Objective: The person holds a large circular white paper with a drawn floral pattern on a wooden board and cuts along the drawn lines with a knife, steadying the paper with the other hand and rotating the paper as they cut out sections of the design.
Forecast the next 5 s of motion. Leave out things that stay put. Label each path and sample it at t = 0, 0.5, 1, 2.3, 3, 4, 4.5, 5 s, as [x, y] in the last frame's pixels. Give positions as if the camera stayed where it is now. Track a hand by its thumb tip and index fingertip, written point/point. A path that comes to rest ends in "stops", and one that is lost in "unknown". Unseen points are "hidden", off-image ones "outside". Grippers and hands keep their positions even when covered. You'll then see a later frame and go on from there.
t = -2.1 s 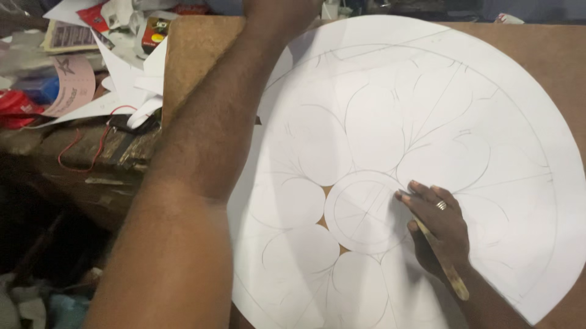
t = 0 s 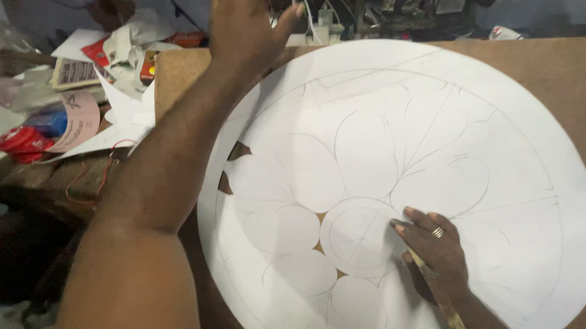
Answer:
large circular white paper with floral pattern: [363, 237] [370, 228] [374, 215] [357, 211] [371, 181] stops
cutting knife with red handle: [428, 276] [434, 300] outside outside outside outside outside outside
right hand: [401, 247]/[399, 227] [413, 255]/[407, 234] [533, 321]/[548, 294] outside [558, 321]/[578, 322] outside/[578, 328] [556, 328]/[568, 326] [555, 324]/[570, 321]

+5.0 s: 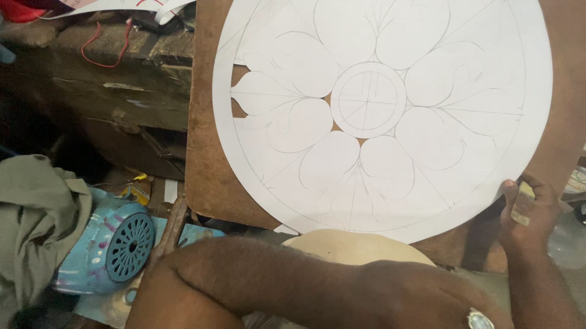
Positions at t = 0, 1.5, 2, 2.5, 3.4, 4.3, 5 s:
large circular white paper with floral pattern: [368, 101] [366, 100] [366, 101] [356, 95] stops
cutting knife with red handle: [523, 204] [521, 203] [522, 203] [543, 178] [441, 118] [438, 116] [440, 121]
left hand: outside outside [451, 297]/[471, 274] [374, 148]/[370, 120] stops
right hand: [507, 184]/[517, 184] [507, 183]/[516, 183] [504, 179]/[516, 179] [539, 155]/[527, 151] [411, 117]/[405, 118] stops

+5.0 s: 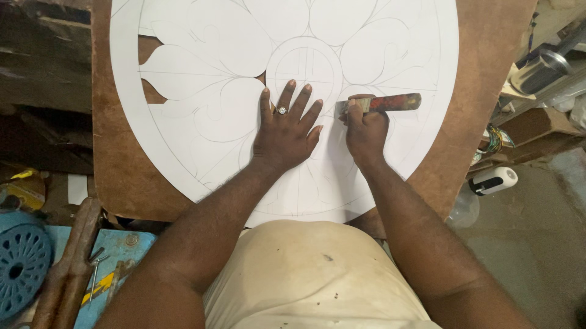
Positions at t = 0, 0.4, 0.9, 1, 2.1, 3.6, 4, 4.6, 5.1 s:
large circular white paper with floral pattern: [304, 73] [303, 73] [302, 74] [302, 74] [302, 73] [357, 60] [357, 55] stops
cutting knife with red handle: [381, 104] [380, 102] [374, 105] [374, 105] [369, 113] [395, 125] [375, 80] [373, 80] [365, 77]
left hand: [319, 129]/[317, 103] [319, 128]/[318, 103] [317, 128]/[316, 102] [317, 127]/[315, 102] [318, 128]/[317, 102] [321, 108]/[332, 53] [320, 118]/[332, 54] stops
right hand: [354, 101]/[348, 103] [352, 100]/[347, 102] [349, 103]/[343, 106] [348, 103]/[342, 106] [345, 115]/[343, 115] [369, 119]/[363, 111] [343, 88]/[344, 89] stops

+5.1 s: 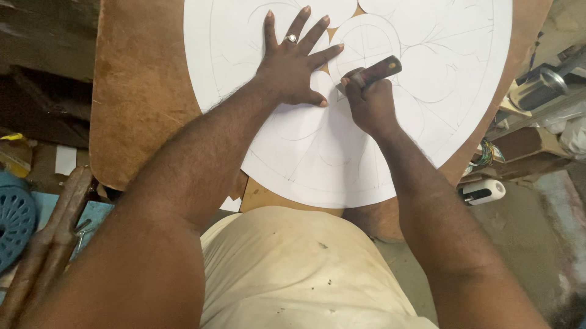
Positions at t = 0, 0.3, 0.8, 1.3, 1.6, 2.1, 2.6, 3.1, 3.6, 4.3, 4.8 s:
large circular white paper with floral pattern: [363, 49] [365, 49] [364, 50] [363, 51] [363, 51] [363, 53] [364, 60] [369, 91] [371, 86] [373, 80] [373, 79]
cutting knife with red handle: [370, 75] [374, 77] [375, 83] [376, 88] [376, 92] [375, 97] [374, 105] [348, 151] [393, 115] [390, 88] [389, 89]
right hand: [346, 81]/[345, 84] [349, 81]/[346, 84] [349, 86]/[348, 90] [350, 89]/[347, 94] [349, 92]/[346, 99] [348, 96]/[343, 103] [366, 101]/[367, 80] [335, 136]/[333, 117] [369, 106]/[364, 96] [361, 81]/[356, 85] [360, 82]/[355, 86]

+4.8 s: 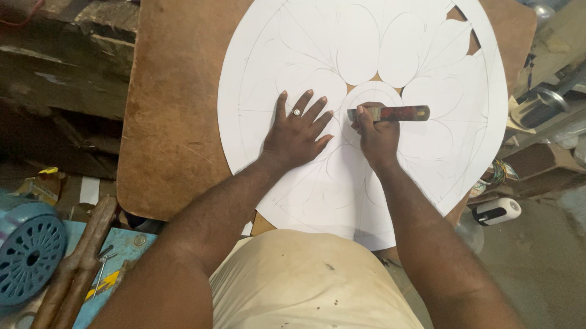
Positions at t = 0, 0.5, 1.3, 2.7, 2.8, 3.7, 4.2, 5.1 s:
cutting knife with red handle: [389, 113] [383, 107] [383, 104] [378, 101] [377, 103] [374, 108] [380, 113] [380, 122]
right hand: [361, 108]/[357, 112] [356, 103]/[352, 107] [356, 100]/[351, 104] [350, 103]/[347, 107] [349, 104]/[347, 108] [345, 112]/[345, 117] [348, 115]/[348, 118] [351, 121]/[347, 121]

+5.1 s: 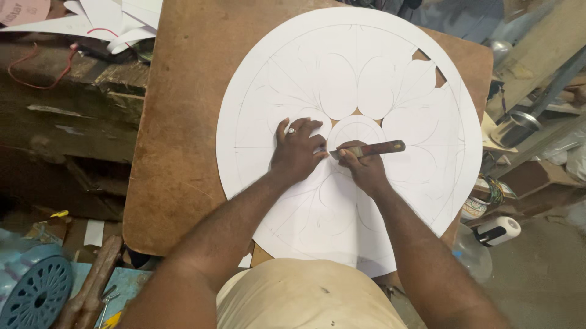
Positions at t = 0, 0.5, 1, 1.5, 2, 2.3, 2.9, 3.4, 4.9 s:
large circular white paper with floral pattern: [355, 139] [356, 139] [356, 138] [356, 138] [356, 145] [343, 126] [326, 114] [339, 107] [340, 104]
cutting knife with red handle: [369, 150] [375, 147] [378, 148] [380, 147] [351, 221] [352, 192] [379, 154] [379, 154] [367, 119]
left hand: [326, 157]/[321, 149] [328, 156]/[323, 151] [323, 167]/[318, 170] [323, 179]/[319, 152] [324, 176]/[320, 144] [317, 179]/[309, 146] [322, 178]/[317, 146] [325, 168]/[325, 135] [325, 162]/[323, 134]
right hand: [341, 150]/[339, 151] [348, 147]/[344, 146] [351, 146]/[347, 145] [353, 145]/[349, 144] [354, 204]/[356, 184] [355, 184]/[357, 160] [362, 146]/[350, 142] [351, 152]/[351, 148] [343, 127]/[346, 132]

